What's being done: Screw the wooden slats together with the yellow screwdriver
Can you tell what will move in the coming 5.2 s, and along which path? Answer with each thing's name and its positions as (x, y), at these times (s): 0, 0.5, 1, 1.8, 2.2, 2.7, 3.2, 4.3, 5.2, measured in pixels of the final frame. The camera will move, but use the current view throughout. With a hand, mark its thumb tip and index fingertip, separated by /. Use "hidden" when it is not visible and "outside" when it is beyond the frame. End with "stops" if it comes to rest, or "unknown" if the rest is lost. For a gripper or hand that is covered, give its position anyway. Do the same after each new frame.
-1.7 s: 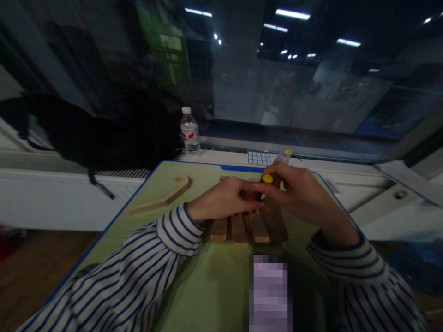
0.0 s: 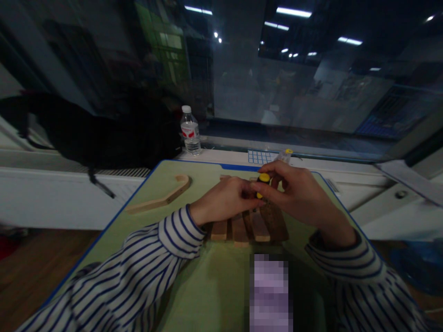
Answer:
right hand: (255, 186)/(258, 177) (256, 185)/(258, 172) (259, 192)/(254, 172) (264, 189)/(256, 179) (260, 187)/(260, 181) (257, 186)/(264, 183) (255, 186)/(264, 182) (259, 187)/(254, 179) (255, 184)/(263, 180)

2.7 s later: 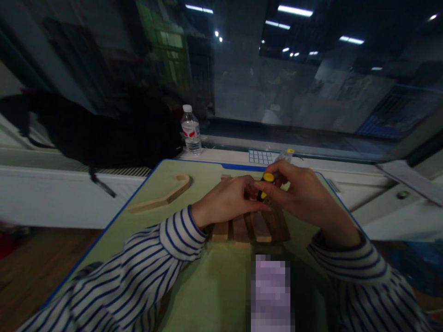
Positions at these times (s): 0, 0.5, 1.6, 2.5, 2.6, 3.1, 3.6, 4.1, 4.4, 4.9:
left hand: (269, 208)/(258, 198) (269, 205)/(262, 200) (264, 203)/(260, 201) (265, 206)/(266, 202) (265, 205)/(264, 203) (267, 205)/(260, 201) (264, 202)/(258, 206) (260, 203)/(264, 205) (268, 206)/(261, 198) (265, 204)/(259, 201)
right hand: (258, 185)/(266, 182) (256, 185)/(266, 182) (261, 187)/(256, 178) (256, 184)/(264, 180) (256, 185)/(262, 177) (267, 186)/(254, 172) (264, 184)/(260, 175) (259, 184)/(266, 179) (259, 183)/(266, 179) (264, 187)/(253, 168)

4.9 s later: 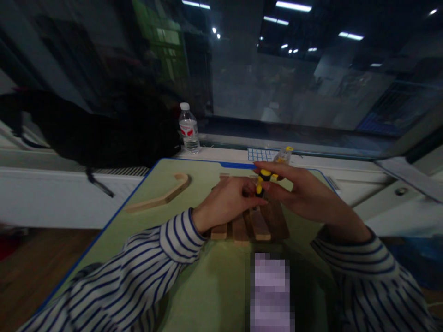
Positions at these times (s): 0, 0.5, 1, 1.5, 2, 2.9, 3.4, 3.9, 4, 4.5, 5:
right hand: (264, 185)/(252, 166) (266, 181)/(256, 168) (263, 181)/(260, 172) (261, 182)/(263, 175) (258, 181)/(268, 176) (265, 182)/(258, 167) (265, 183)/(256, 169) (265, 182)/(256, 170) stops

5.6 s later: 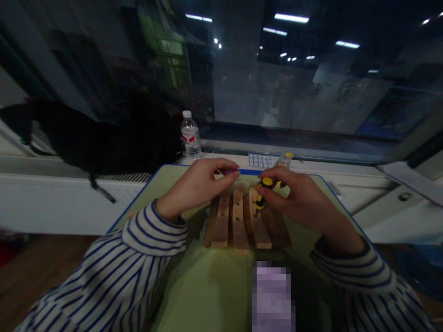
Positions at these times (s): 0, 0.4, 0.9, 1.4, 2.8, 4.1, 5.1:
left hand: (239, 175)/(240, 172) (236, 178)/(234, 170) (233, 196)/(224, 172) (235, 201)/(230, 178) stops
right hand: (259, 190)/(257, 180) (259, 195)/(253, 181) (266, 197)/(253, 180) (264, 197)/(253, 180) (267, 198)/(252, 179) (260, 196)/(253, 176) (262, 197)/(254, 179)

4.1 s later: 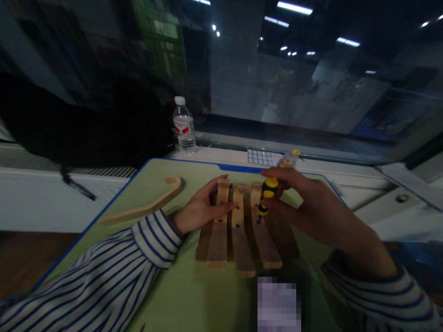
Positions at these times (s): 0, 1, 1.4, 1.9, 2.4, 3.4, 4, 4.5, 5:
left hand: (236, 206)/(230, 177) (236, 205)/(231, 177) (235, 206)/(230, 177) (236, 205)/(231, 177) (236, 206)/(230, 177) (236, 206)/(229, 177) (236, 207)/(229, 178) (222, 182)/(211, 157) (261, 215)/(261, 217)
right hand: (269, 202)/(261, 178) (271, 203)/(261, 181) (268, 203)/(262, 178) (271, 204)/(257, 179) (269, 203)/(258, 181) (260, 201)/(262, 190) stops

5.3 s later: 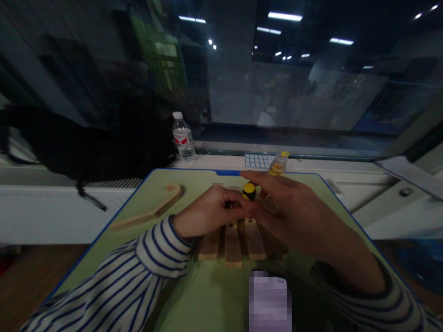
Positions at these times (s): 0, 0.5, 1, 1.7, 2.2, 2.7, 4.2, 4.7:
left hand: (250, 212)/(248, 217) (254, 215)/(256, 213) (255, 216)/(258, 207) (254, 215)/(258, 214) (254, 217)/(258, 214) (256, 217)/(254, 218) stops
right hand: (248, 203)/(242, 179) (255, 194)/(247, 185) (256, 193)/(253, 186) (254, 196)/(261, 192) (252, 197)/(262, 194) (257, 202)/(245, 187) (253, 201)/(250, 186) (258, 197)/(251, 189)

